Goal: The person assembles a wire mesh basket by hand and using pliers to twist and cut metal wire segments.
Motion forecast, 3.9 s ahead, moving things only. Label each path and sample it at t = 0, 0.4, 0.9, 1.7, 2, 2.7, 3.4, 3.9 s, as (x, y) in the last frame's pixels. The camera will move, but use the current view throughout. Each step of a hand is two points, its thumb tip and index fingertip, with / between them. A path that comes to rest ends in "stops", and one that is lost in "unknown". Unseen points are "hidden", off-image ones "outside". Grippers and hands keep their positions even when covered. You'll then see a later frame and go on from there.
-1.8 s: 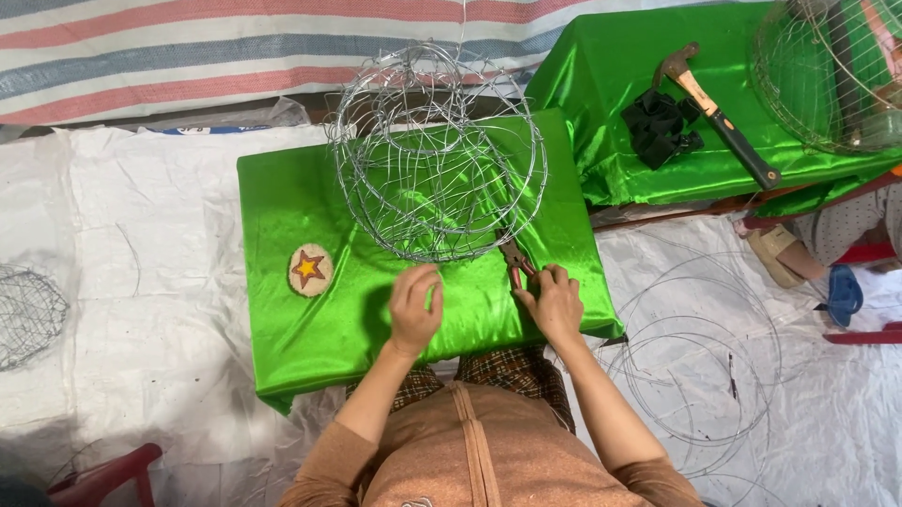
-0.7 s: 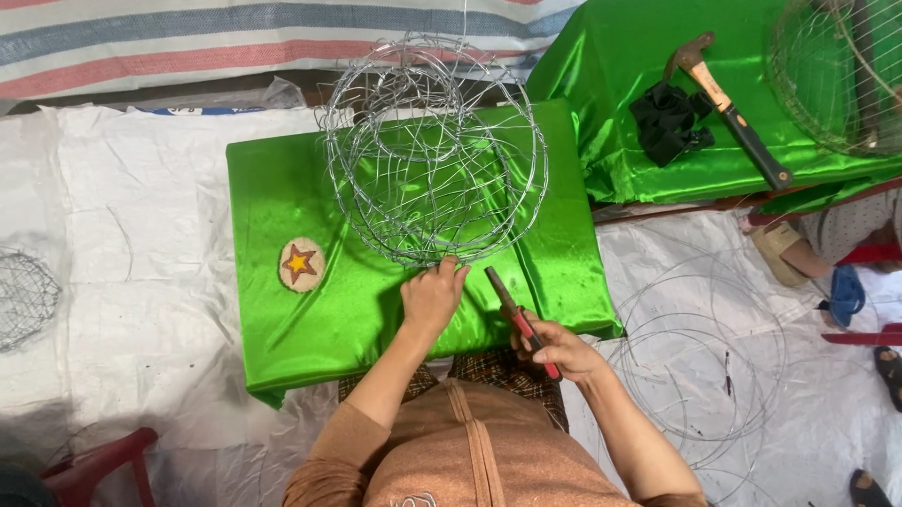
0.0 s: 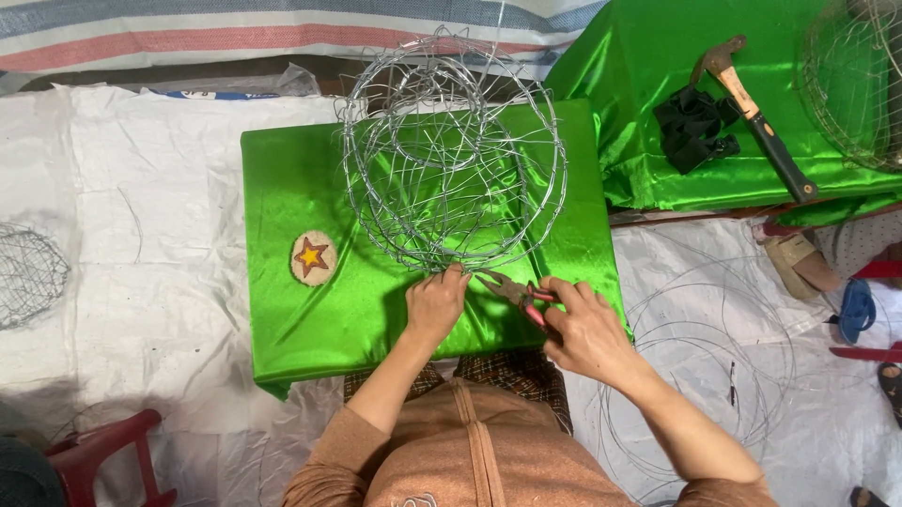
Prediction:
red and black handled pliers: (527, 299) (529, 325) (502, 331) (477, 332) (476, 333) (482, 325) (503, 318) (511, 308)
unfinished silver wire mesh basket: (454, 158) (461, 156) (467, 153) (467, 153) (467, 153) (467, 153) (474, 154) (463, 149)
left hand: (470, 279)/(459, 270) (470, 277)/(468, 267) (477, 299)/(475, 279) (480, 301)/(480, 309) (483, 301)/(479, 313) (472, 275)/(461, 261) (482, 268)/(468, 267) (484, 275)/(475, 262)
right hand: (553, 346)/(555, 332) (549, 361)/(559, 362) (530, 363)/(521, 364) (484, 369)/(479, 373) (482, 376)/(479, 377) (489, 360)/(486, 360) (511, 354)/(506, 353) (518, 349)/(498, 345)

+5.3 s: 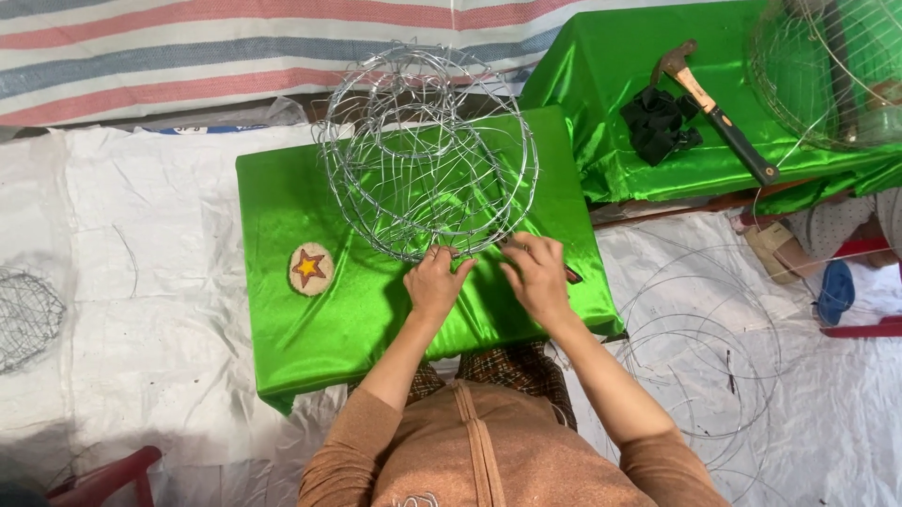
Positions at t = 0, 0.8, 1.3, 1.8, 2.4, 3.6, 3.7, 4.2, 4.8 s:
unfinished silver wire mesh basket: (428, 156) (426, 142) (424, 131) (426, 131) (425, 138) (427, 143) stops
left hand: (474, 263)/(456, 257) (463, 245)/(454, 216) (463, 209)/(453, 200) (454, 202)/(446, 198) (452, 204)/(426, 152) (413, 148)/(416, 130) (421, 145)/(416, 131) (420, 144)/(421, 139) (413, 140)/(418, 111)
right hand: (502, 263)/(504, 251) (456, 243)/(457, 241) (450, 237)/(465, 242) (475, 184)/(476, 178) (439, 148)/(442, 149) (424, 156)/(437, 119) (423, 157)/(438, 122) (422, 159)/(441, 130) (422, 160)/(437, 136)

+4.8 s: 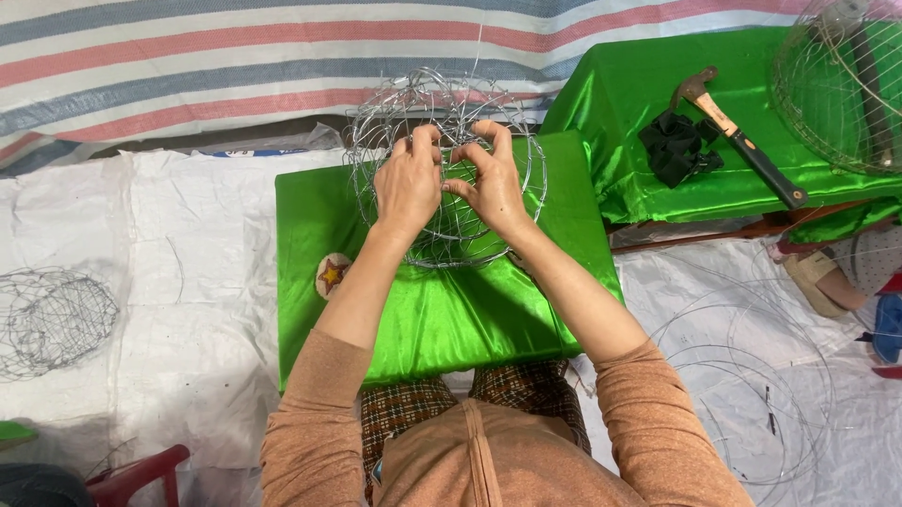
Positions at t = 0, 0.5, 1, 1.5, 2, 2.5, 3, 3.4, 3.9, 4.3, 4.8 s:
red and black handled pliers: (527, 270) (527, 270) (527, 270) (527, 270) (527, 270) (541, 281) (548, 286) (547, 283) (549, 282) (550, 291) (557, 284)
left hand: (433, 164)/(438, 139) (425, 161)/(427, 140) (424, 176)/(420, 157) (427, 173)/(423, 169) (426, 166)/(432, 166) (440, 164)/(443, 167) (461, 179)/(453, 164) (447, 181)/(452, 162) (435, 168)/(448, 156) (479, 184)/(484, 176) (481, 183)/(489, 173)
right hand: (440, 182)/(454, 160) (436, 185)/(450, 158) (440, 181)/(435, 157) (440, 181)/(442, 157) (435, 181)/(446, 160) (456, 195)/(461, 177) (542, 303)/(554, 291) (552, 308)/(561, 297) (550, 313)/(563, 300) (556, 313)/(561, 310) (573, 333)/(555, 315)

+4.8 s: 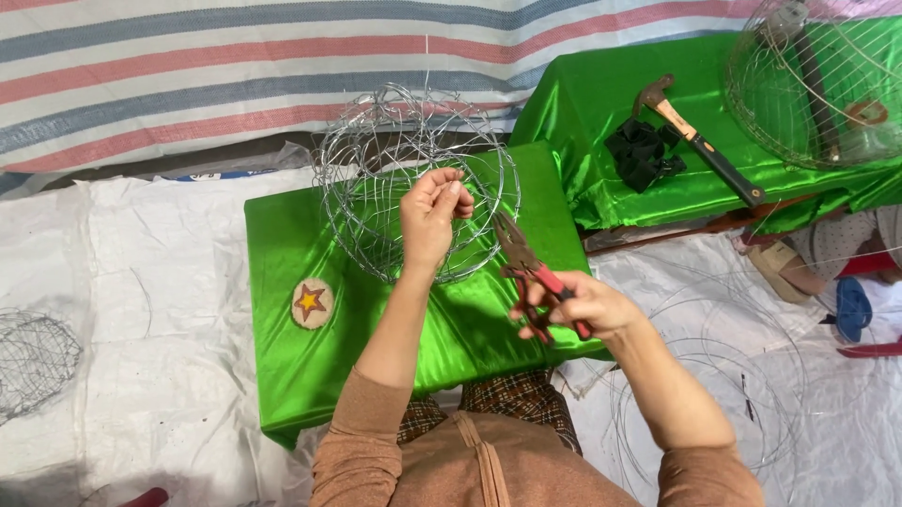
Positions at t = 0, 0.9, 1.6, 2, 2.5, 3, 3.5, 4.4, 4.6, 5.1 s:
red and black handled pliers: (533, 275) (508, 252) (522, 251) (519, 249) (531, 245) (527, 249) (529, 238) (537, 225) stops
left hand: (454, 184)/(461, 174) (461, 198)/(467, 178) (463, 200)/(471, 181) (459, 207)/(467, 190) (461, 198)/(466, 188) (467, 197)/(474, 195) (467, 197)/(477, 195) (469, 194)/(483, 195) (476, 209)/(486, 207) (473, 232)/(479, 248)
right hand: (552, 323)/(534, 308) (543, 296)/(508, 274) (563, 280)/(546, 270) (560, 276)/(546, 272) (546, 272)/(534, 269) (539, 299)/(528, 282) (540, 282)/(536, 270) (549, 278)/(549, 255) (568, 266)/(558, 252) (576, 241)/(563, 234)

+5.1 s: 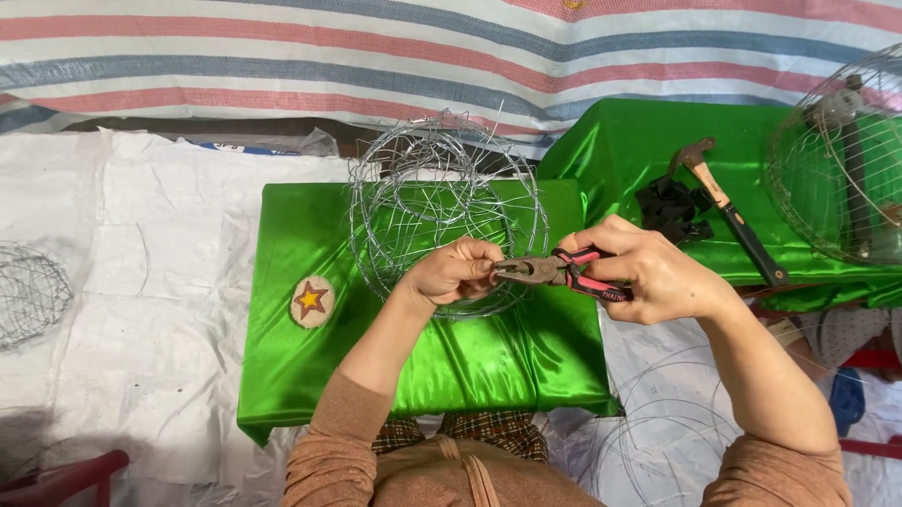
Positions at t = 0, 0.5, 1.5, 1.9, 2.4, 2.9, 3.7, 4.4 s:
red and black handled pliers: (564, 272) (561, 263) (558, 284) (576, 272) (588, 252) (598, 256) (588, 249) (561, 301)
left hand: (493, 262)/(496, 279) (491, 258)/(495, 273) (508, 241)/(524, 241) (510, 247)/(523, 233) (516, 250)/(529, 242) (523, 254)/(533, 263) (516, 238)/(528, 241) (484, 202)/(488, 202)
right hand: (596, 295)/(584, 286) (585, 267)/(582, 265) (562, 333)/(566, 317) (596, 306)/(599, 297) (616, 264)/(621, 258) (636, 289)/(617, 272) (609, 280)/(609, 264) (546, 319)/(556, 313)

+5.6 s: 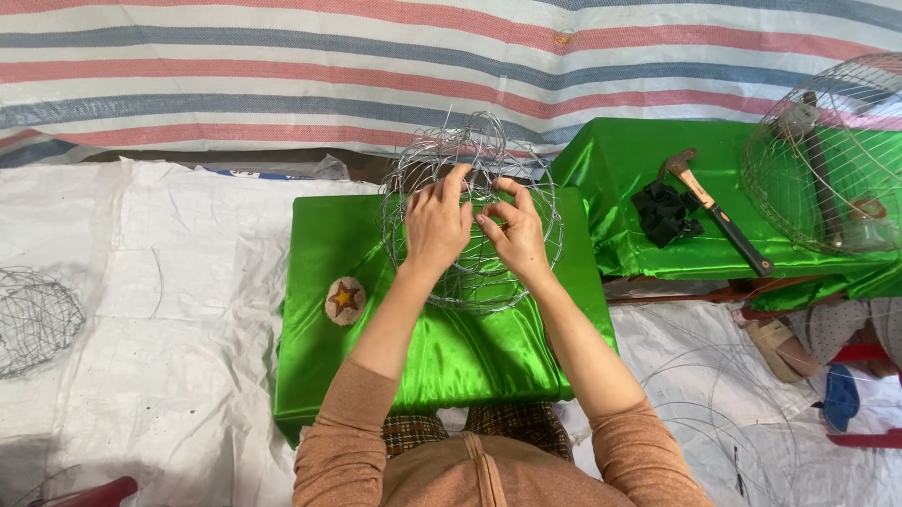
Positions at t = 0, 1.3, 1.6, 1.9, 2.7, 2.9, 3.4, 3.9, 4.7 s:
left hand: (464, 201)/(468, 164) (457, 237)/(462, 221) (475, 216)/(471, 186) (467, 206)/(466, 198) (467, 213)/(468, 198) (467, 218)/(467, 210) (475, 211)/(470, 201) (464, 201)/(467, 196) (476, 214)/(472, 192)
right hand: (478, 216)/(483, 217) (467, 221)/(480, 197) (471, 219)/(487, 195) (470, 225)/(485, 195) (464, 230)/(489, 196) (466, 228)/(491, 196) (469, 233)/(499, 195) (473, 232)/(494, 213) (474, 231)/(487, 193)

